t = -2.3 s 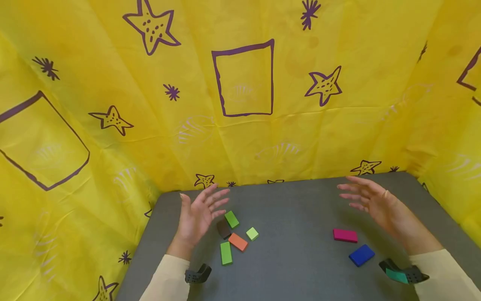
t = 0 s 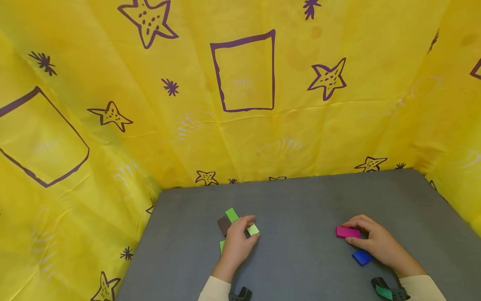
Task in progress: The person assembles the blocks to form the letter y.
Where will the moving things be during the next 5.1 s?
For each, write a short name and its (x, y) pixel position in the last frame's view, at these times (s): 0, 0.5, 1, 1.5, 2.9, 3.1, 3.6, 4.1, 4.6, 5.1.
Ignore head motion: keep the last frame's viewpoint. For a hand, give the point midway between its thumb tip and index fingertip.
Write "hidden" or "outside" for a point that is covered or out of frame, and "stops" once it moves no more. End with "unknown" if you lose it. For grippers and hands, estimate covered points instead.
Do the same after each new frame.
small light green cube: (253, 230) (252, 225) (252, 224) (262, 226) (276, 232) (277, 232) stops
magenta block: (348, 232) (347, 231) (348, 228) (343, 222) (290, 228) stops
left hand: (254, 228) (253, 225) (253, 225) (263, 227) (279, 236) (277, 236) (280, 238) stops
right hand: (342, 235) (342, 233) (343, 229) (337, 225) (286, 230) (286, 229) (288, 226) stops

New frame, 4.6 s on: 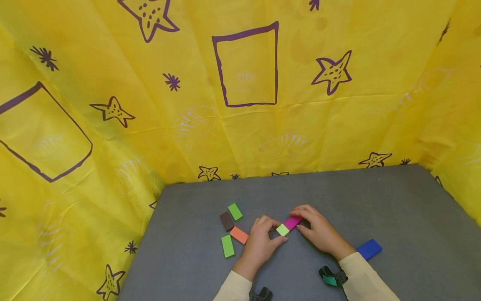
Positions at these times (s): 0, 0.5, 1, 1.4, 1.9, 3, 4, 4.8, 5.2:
magenta block: (293, 222) (293, 222) (293, 222) (294, 222) (294, 222) (294, 219) hidden (284, 209) (284, 209)
left hand: (284, 236) (283, 235) (283, 235) (287, 236) (295, 250) (297, 251) unknown
right hand: (291, 222) (292, 221) (292, 220) (300, 211) (322, 206) (363, 230) (362, 245) (367, 243) (362, 242)

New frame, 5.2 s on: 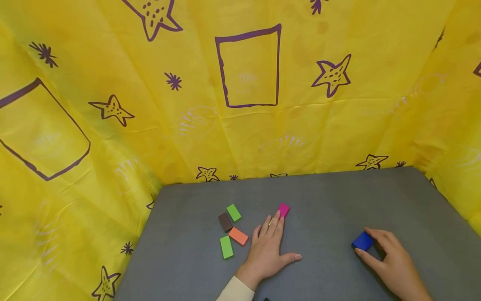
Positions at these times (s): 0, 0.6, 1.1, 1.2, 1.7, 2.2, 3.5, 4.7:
blue block: (363, 242) (358, 238) (343, 234) (339, 232) (326, 225) (315, 217) (296, 197) (292, 199)
right hand: (360, 243) (354, 240) (339, 236) (336, 234) (323, 227) (310, 218) (293, 197) (292, 198)

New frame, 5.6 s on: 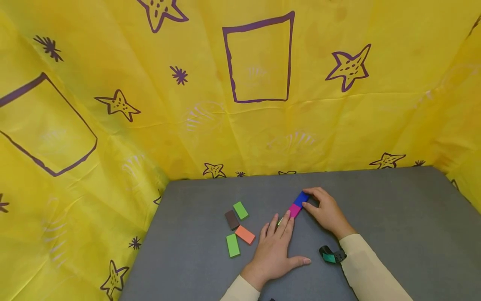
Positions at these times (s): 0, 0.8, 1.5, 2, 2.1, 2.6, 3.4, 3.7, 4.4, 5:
left hand: (301, 238) (270, 212) (223, 200) (211, 196) (214, 197) (231, 203) (237, 209) (237, 207) (232, 205) (232, 205)
right hand: (302, 198) (301, 211) (288, 238) (285, 242) stops

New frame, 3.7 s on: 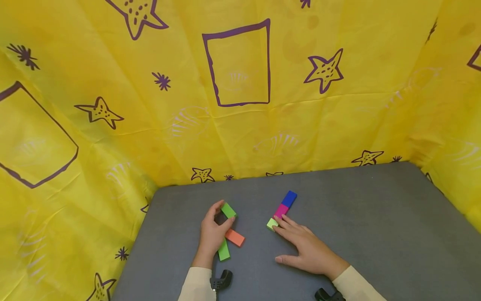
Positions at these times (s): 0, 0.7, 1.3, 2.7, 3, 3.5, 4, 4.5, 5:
green rectangular block: (228, 211) (223, 207) (223, 207) (233, 203) (238, 201) (248, 198) (258, 202) (263, 206) (264, 208)
left hand: (225, 210) (221, 208) (220, 208) (231, 205) (236, 201) (246, 199) (256, 202) (260, 205) (260, 207)

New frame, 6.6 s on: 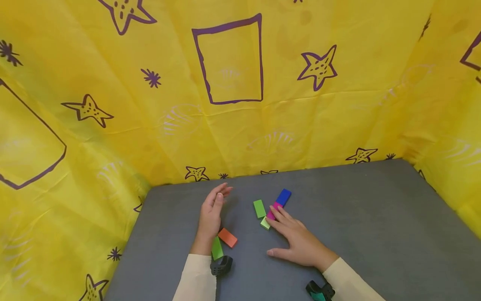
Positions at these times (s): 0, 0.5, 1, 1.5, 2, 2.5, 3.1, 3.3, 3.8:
dark brown block: (216, 221) (216, 221) (216, 221) (216, 221) (216, 221) (215, 218) (213, 214) stops
left hand: (221, 190) (197, 194) (200, 206) (207, 210) (216, 218) (215, 217) (212, 214) stops

